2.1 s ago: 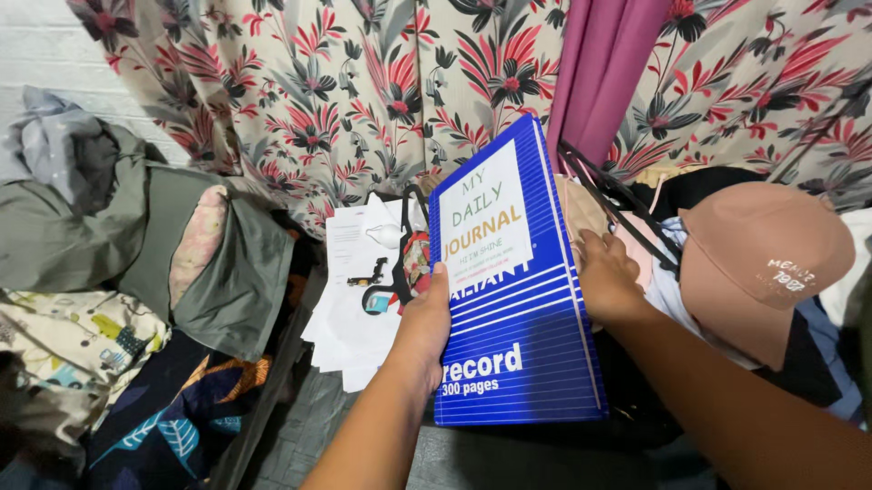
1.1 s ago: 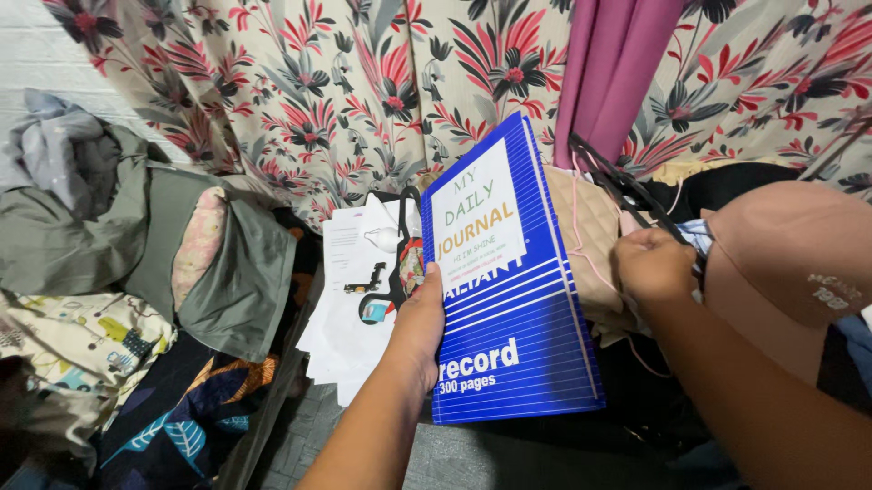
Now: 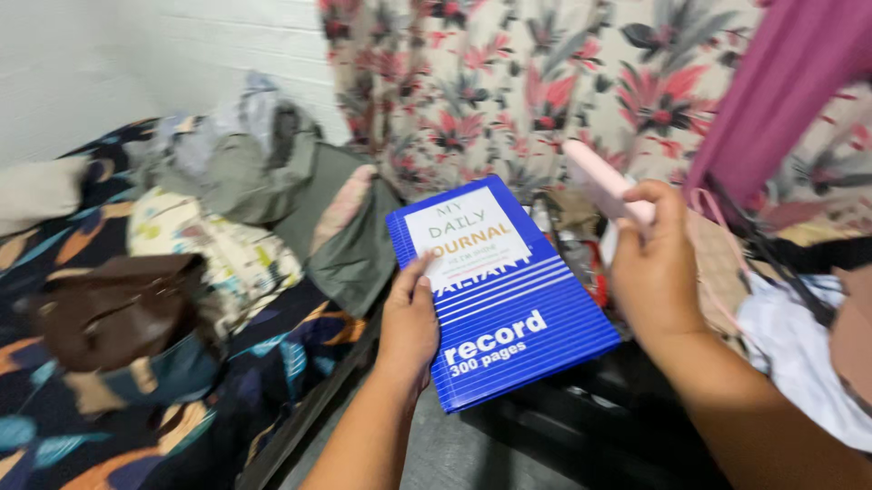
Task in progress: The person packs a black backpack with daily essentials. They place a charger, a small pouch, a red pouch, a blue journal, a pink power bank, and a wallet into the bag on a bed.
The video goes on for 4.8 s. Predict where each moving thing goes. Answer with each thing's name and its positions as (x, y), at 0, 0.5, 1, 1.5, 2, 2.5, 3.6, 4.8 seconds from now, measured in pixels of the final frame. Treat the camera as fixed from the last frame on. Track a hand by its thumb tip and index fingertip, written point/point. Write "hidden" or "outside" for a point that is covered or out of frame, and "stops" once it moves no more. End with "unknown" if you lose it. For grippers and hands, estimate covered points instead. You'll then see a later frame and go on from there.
blue daily journal: (493, 289) (340, 380) outside outside outside outside hidden outside
pink power bank: (609, 184) (196, 412) outside outside hidden hidden hidden outside
left hand: (422, 277)/(425, 251) (230, 371)/(305, 350) outside outside outside unknown
right hand: (623, 227)/(633, 200) (331, 404)/(259, 385) outside outside unknown

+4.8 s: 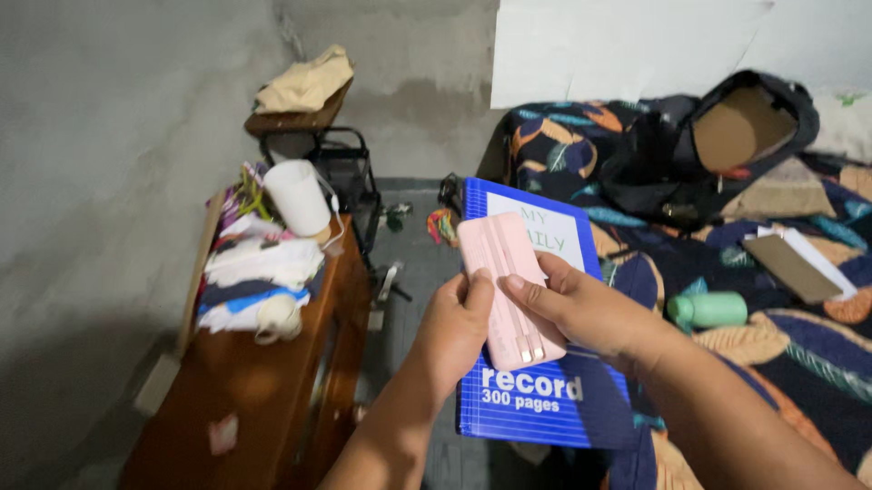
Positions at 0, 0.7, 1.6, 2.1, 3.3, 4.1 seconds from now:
blue daily journal: (559, 340) (511, 181) (571, 116) (619, 104) (681, 112) (687, 117)
pink power bank: (510, 290) (527, 150) (596, 121) (666, 178) (662, 296) (669, 279)
left hand: (486, 270)/(502, 282) (500, 116)/(515, 135) (576, 94)/(584, 100) (628, 89)/(631, 99) (678, 98)/(682, 104) (683, 103)/(687, 109)
right hand: (507, 285)/(503, 256) (529, 130)/(524, 137) (597, 96)/(604, 118) (673, 159)/(675, 182) (659, 282)/(671, 297) (691, 268)/(697, 276)

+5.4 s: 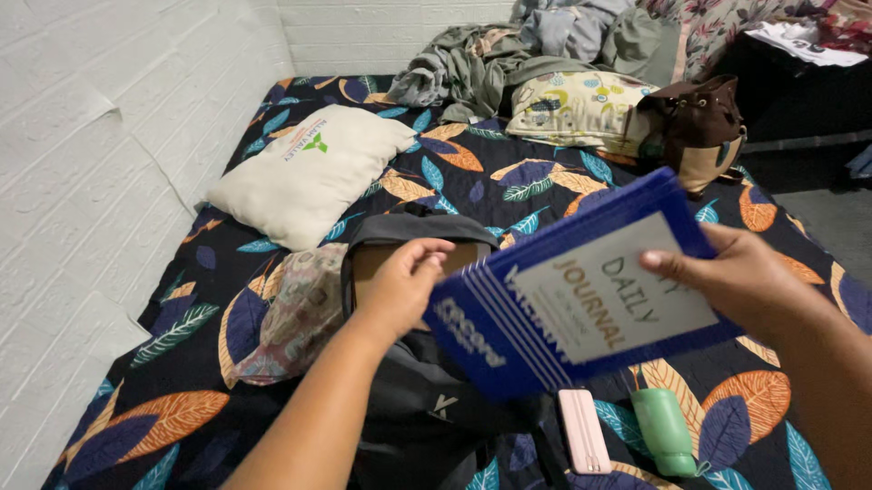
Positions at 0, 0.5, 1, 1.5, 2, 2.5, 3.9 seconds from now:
blue daily journal: (579, 293) (575, 280) (544, 268) (500, 280) (471, 298) (445, 342) (440, 354)
black backpack: (422, 361) (452, 353) (447, 365) (453, 366) (459, 372) (462, 381) (450, 377)
left hand: (440, 258)/(453, 250) (444, 308)/(433, 282) (454, 379)/(445, 363) (441, 382)/(434, 374) (440, 397)/(436, 387) (434, 417)/(435, 400) (431, 418)/(432, 397)
right hand: (641, 254)/(644, 252) (632, 279)/(643, 264) (588, 269)/(599, 251) (547, 281)/(557, 261) (514, 297)/(516, 272) (466, 333)/(475, 307) (441, 339)/(427, 292)

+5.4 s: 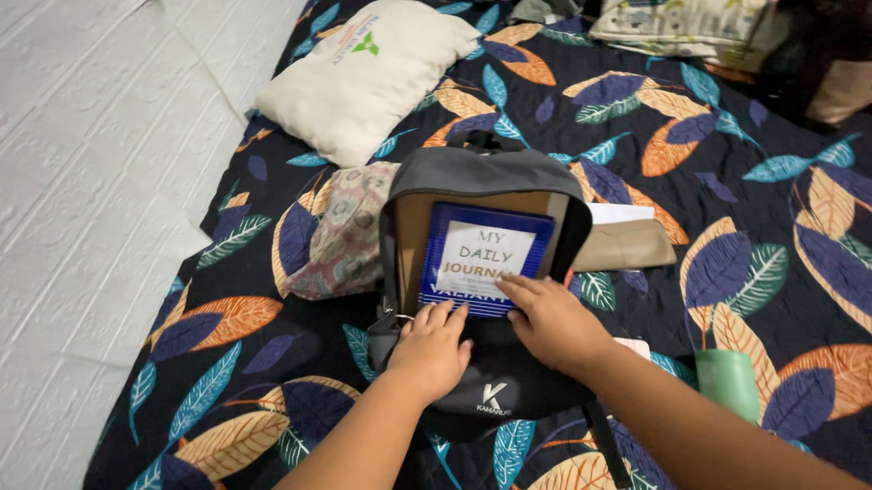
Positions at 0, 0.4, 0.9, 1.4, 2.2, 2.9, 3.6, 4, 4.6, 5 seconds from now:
pink power bank: (632, 351) (632, 351) (632, 351) (642, 360) (652, 366) (653, 365) (694, 340) (847, 307) (680, 287) (541, 312)
black backpack: (484, 313) (481, 307) (485, 307) (500, 304) (503, 302) (477, 308) stops
left hand: (469, 346)/(462, 307) (474, 343)/(466, 317) (483, 349)/(469, 333) (492, 345)/(478, 323) (514, 329)/(504, 301) (627, 351)/(623, 308) (630, 367)/(633, 323) (629, 363)/(647, 292) (565, 227)/(567, 210) (493, 254)/(493, 244)
right hand: (515, 316)/(500, 282) (532, 365)/(528, 335) (630, 358)/(670, 346) (606, 407)/(655, 394) (608, 411)/(645, 385) (594, 418)/(600, 410) (653, 363)/(653, 349) (711, 295)/(683, 286) (697, 248)/(668, 222) (559, 319)/(590, 220)

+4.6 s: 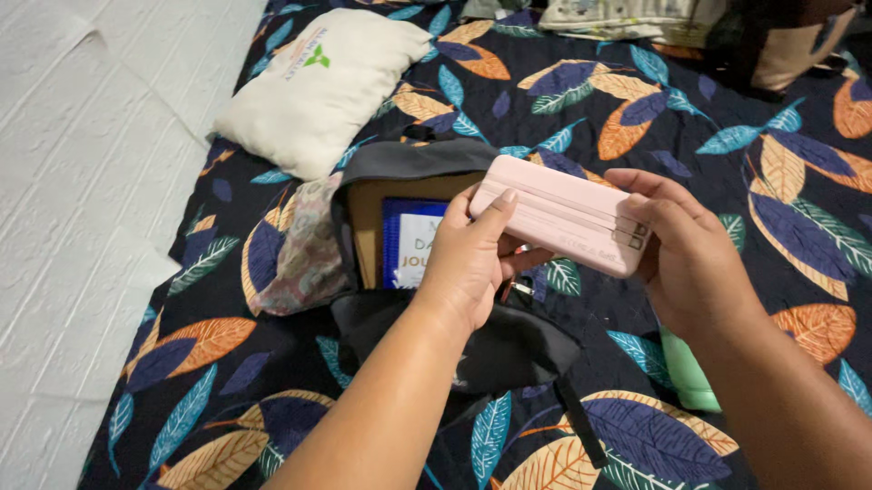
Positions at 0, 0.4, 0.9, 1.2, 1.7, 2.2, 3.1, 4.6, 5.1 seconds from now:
pink power bank: (563, 215) (493, 240) (452, 248) (440, 239) (407, 248) (388, 271) (377, 285) (379, 265) (379, 265)
black backpack: (422, 293) (422, 293) (422, 293) (445, 292) (446, 286) (439, 284) (444, 276) (469, 280) (451, 281)
left hand: (507, 193)/(514, 179) (446, 228)/(451, 220) (398, 258)/(398, 254) (416, 364)/(393, 305) (407, 375)/(398, 337) (404, 375)/(397, 334) (404, 371)/(398, 334) (414, 343)/(393, 310) (476, 322)/(455, 271)
right hand: (638, 203)/(613, 182) (510, 283)/(531, 183) (472, 262)/(466, 240) (460, 251)/(461, 233) (420, 257)/(427, 239) (396, 272)/(409, 258) (388, 275)/(379, 253) (416, 291)/(403, 271) (483, 287)/(474, 267)

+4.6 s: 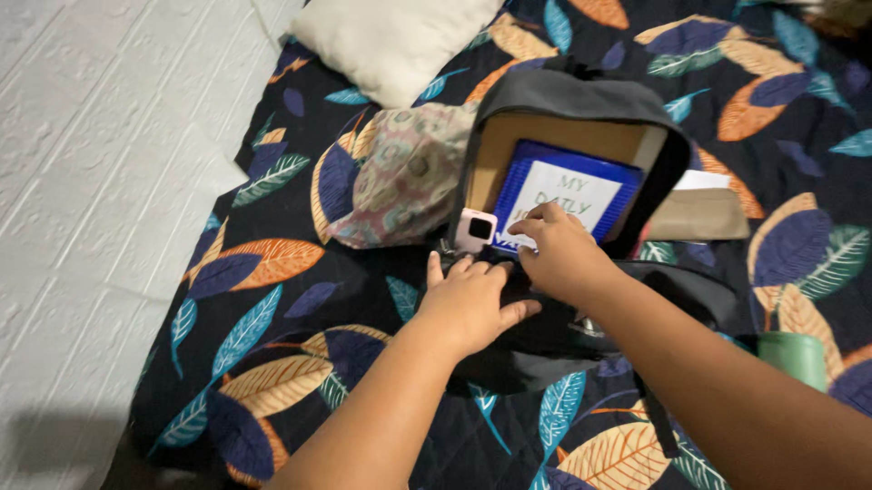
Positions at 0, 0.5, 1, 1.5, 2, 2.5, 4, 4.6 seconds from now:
black backpack: (572, 252) (553, 250) (518, 221) stops
tan long wallet: (695, 215) (695, 215) (695, 215) (695, 215) (695, 215) (692, 191) outside outside
left hand: (536, 313)/(503, 272) (617, 301)/(587, 241) (734, 285)/(739, 206) (746, 239)/(770, 167) (689, 235)/(710, 173) (670, 226)/(672, 165) outside (837, 263)/(824, 246)
right hand: (528, 256)/(512, 232) (620, 264)/(608, 240) (740, 267)/(779, 196) (778, 240)/(824, 169) (771, 235)/(800, 176) (770, 241)/(792, 184) outside/(860, 165) outside/(857, 151)

